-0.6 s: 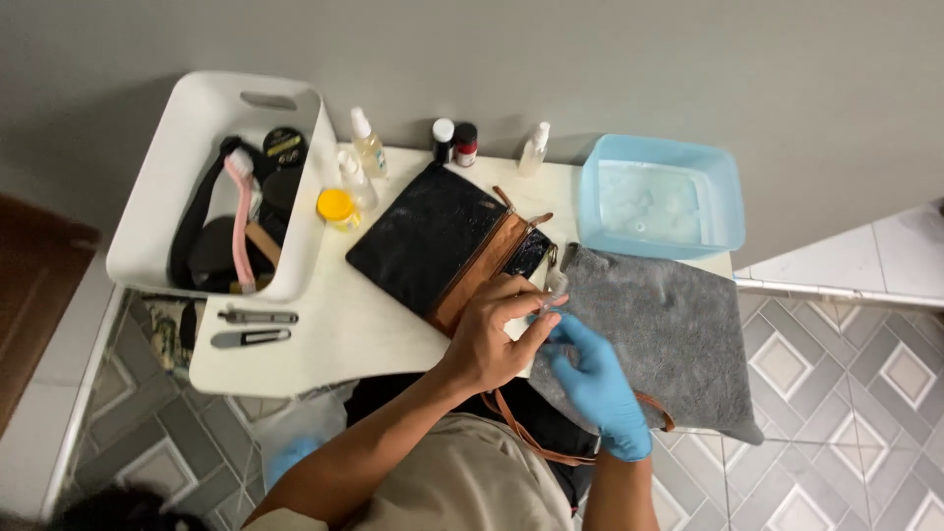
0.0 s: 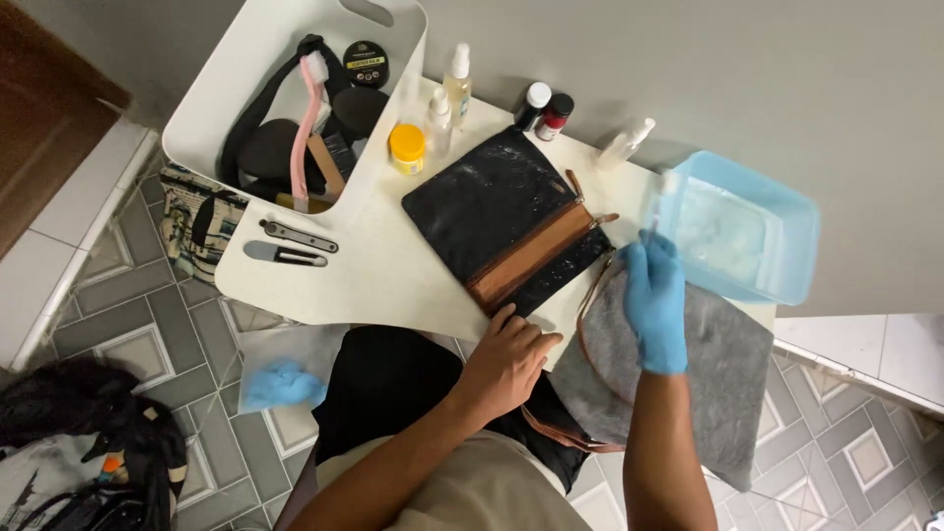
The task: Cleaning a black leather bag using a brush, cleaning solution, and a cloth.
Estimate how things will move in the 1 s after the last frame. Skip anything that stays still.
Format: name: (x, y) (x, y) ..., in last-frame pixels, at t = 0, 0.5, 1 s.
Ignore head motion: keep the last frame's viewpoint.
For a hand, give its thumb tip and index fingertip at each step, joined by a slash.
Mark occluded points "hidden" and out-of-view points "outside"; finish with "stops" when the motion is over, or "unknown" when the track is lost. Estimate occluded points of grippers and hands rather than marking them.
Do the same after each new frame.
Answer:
black leather bag with brown trim and strap: (506, 224) (497, 225) (516, 248)
small white toothbrush: (656, 218) (613, 217) (595, 303)
left hand: (543, 359)/(558, 337) (503, 354)/(496, 295) (468, 324)/(464, 300)
right hand: (635, 246)/(618, 263) (607, 252)/(593, 260) (598, 341)/(586, 334)

